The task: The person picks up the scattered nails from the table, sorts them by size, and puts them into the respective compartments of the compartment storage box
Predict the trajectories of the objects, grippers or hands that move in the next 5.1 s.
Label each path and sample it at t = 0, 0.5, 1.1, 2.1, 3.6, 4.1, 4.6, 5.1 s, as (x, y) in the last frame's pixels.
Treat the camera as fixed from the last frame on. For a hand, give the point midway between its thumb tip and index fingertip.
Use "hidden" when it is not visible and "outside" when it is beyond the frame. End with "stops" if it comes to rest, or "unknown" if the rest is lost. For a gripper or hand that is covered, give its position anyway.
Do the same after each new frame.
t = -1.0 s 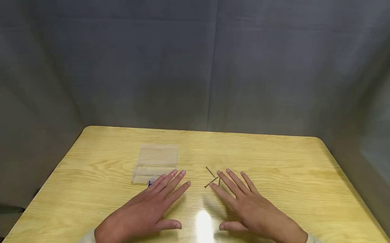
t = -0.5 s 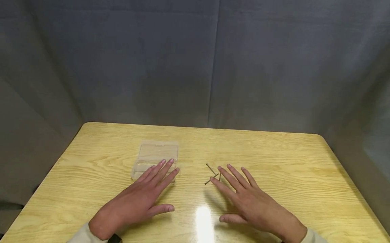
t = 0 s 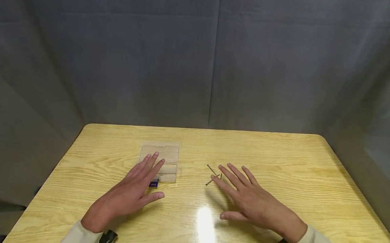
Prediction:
left hand: (166, 173) (152, 162) (142, 158) (144, 161) (146, 164) stops
right hand: (216, 192) (220, 187) (226, 181) (225, 174) (212, 175) stops

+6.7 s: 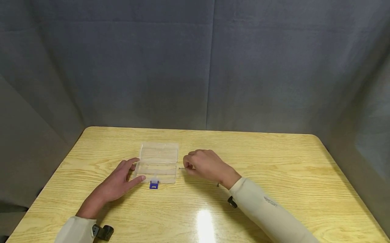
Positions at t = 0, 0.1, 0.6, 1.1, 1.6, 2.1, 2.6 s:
long metal nail: (185, 168) (182, 167) (173, 164) (169, 163) (166, 162) hidden hidden
right hand: (190, 166) (188, 165) (181, 162) (175, 161) (172, 160) (176, 159) (190, 157)

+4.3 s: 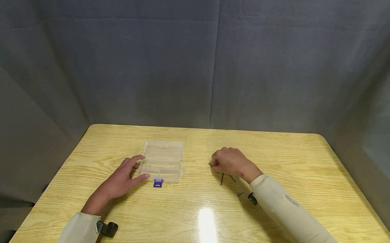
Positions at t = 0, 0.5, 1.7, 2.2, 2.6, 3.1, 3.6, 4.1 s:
long metal nail: (232, 177) (232, 177) (232, 177) (232, 177) (232, 177) (231, 176) (229, 171) (225, 173)
right hand: (214, 166) (215, 166) (219, 162) (226, 162) (229, 167) (231, 170) (234, 169) (228, 168)

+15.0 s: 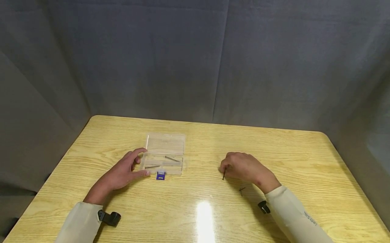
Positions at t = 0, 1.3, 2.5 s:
medium dark metal nail: (224, 173) (223, 172) (194, 162)
right hand: (223, 173) (226, 171) (200, 160)

